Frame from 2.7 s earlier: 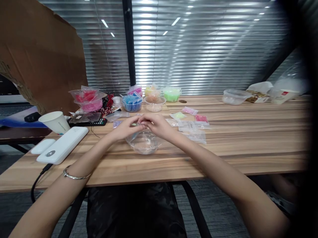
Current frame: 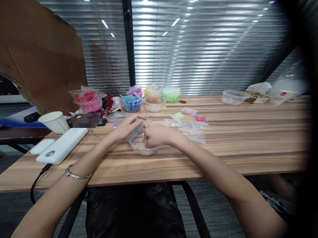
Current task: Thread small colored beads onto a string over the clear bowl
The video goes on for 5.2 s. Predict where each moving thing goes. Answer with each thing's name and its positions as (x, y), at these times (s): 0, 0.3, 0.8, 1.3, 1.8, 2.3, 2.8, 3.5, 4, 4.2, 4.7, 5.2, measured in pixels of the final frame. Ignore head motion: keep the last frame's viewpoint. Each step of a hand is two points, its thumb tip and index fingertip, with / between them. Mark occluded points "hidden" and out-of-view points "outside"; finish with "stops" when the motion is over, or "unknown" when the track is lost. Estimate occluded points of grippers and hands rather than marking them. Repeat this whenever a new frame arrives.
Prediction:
right hand: (149, 141)/(151, 144) (150, 144)/(146, 150) (149, 145)/(137, 153) (149, 146)/(147, 153) (150, 150)/(143, 156) (151, 152)/(148, 156) (153, 152)/(145, 157) (156, 153)/(151, 157) (153, 153)/(149, 157) (157, 152)/(149, 158) (153, 154)/(149, 158) (158, 155)/(149, 158)

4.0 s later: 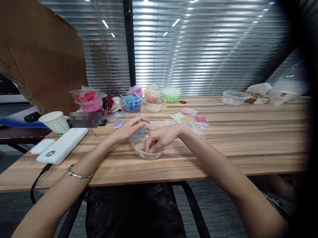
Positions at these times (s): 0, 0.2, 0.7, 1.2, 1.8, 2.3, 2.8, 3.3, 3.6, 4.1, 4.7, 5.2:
left hand: (146, 123)/(150, 122) (147, 123)/(151, 123) (147, 124)/(151, 123) (147, 124)/(152, 123) (147, 124)/(151, 123) (147, 124)/(151, 124) (146, 126)/(148, 122) (144, 129)/(146, 120) (144, 128)/(146, 119) (144, 128)/(146, 116) (144, 128)/(146, 116) (144, 128)/(146, 119)
right hand: (153, 152)/(149, 157) (157, 152)/(149, 157) (154, 153)/(149, 158) (159, 154)/(149, 158) (156, 155)/(151, 157) (157, 156)/(156, 157) (147, 135)/(146, 133) (143, 119)/(141, 118) (145, 118)/(138, 118) (143, 120)/(137, 118) (143, 120)/(137, 118) (142, 120)/(136, 115)

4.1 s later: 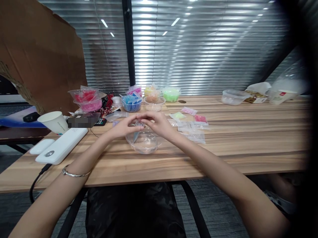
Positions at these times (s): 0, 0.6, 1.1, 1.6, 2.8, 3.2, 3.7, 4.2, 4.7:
left hand: (144, 128)/(145, 116) (144, 128)/(145, 116) (144, 127)/(145, 119) (144, 128)/(145, 118) (142, 124)/(144, 121) (143, 123)/(145, 121) (144, 124)/(146, 121) (146, 125)/(147, 122) (147, 126)/(148, 124)
right hand: (143, 120)/(136, 118) (142, 119)/(136, 118) (142, 120)/(136, 114) (143, 120)/(135, 116) (150, 130)/(143, 136) (147, 141)/(135, 143) (154, 145)/(150, 154) (151, 138)/(151, 140) (153, 151)/(147, 158)

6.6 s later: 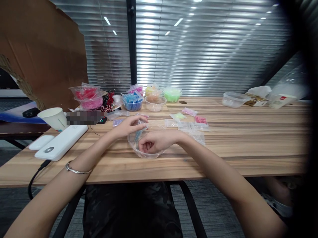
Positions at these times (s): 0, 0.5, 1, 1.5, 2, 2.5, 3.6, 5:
small clear bag of blue beads: (139, 133) (136, 132) (136, 132) (137, 132) (134, 131) (135, 133) (135, 133) (143, 126)
left hand: (146, 125)/(148, 123) (145, 124)/(147, 121) (145, 124)/(148, 121) (146, 124)/(148, 122) (144, 123)/(146, 120) (144, 127)/(146, 121) (145, 126)/(146, 122) (121, 111)/(121, 111)
right hand: (150, 150)/(145, 155) (146, 142)/(136, 146) (147, 148)/(146, 152) (148, 148)/(149, 152) (141, 142)/(137, 144) (143, 122)/(140, 120) (142, 122)/(140, 122) (146, 121)/(144, 123)

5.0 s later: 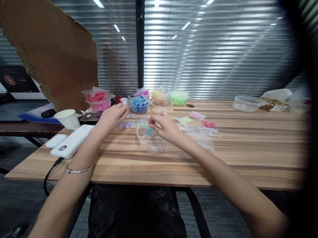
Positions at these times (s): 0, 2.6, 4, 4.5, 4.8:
small clear bag of blue beads: (150, 129) (151, 132) (148, 120) (149, 120) (149, 123)
left hand: (128, 114)/(128, 114) (107, 138)/(108, 140) (146, 122)/(143, 120) (144, 123)/(143, 122) (146, 124)/(144, 123)
right hand: (153, 124)/(151, 126) (152, 127)/(152, 130) (160, 130)/(154, 136) (148, 147)/(147, 151) (157, 150)/(155, 156)

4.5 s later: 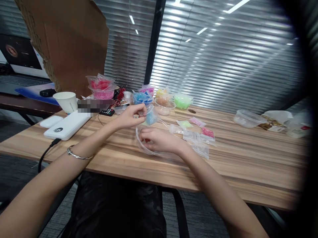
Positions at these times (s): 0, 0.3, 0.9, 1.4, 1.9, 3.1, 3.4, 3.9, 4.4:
small clear bag of blue beads: (151, 116) (150, 119) (145, 128) (145, 126) (147, 126) (143, 126) (144, 130) (145, 132) (145, 133)
clear plastic bowl: (154, 139) (153, 140) (150, 140) (150, 140) (150, 140) (151, 143) (150, 146) stops
left hand: (145, 119)/(144, 117) (147, 119)/(146, 119) (149, 126)/(153, 117) (148, 131)/(155, 115) (147, 133)/(158, 117) (144, 127)/(153, 123) (143, 130)/(153, 126) (145, 132)/(155, 128) (148, 138)/(160, 130)
right hand: (145, 144)/(143, 147) (154, 147)/(150, 153) (156, 133)/(153, 139) (155, 131)/(139, 116) (155, 133)/(139, 118) (150, 143)/(154, 147) (154, 155)/(148, 159) (153, 155)/(145, 159) (150, 157)/(147, 159)

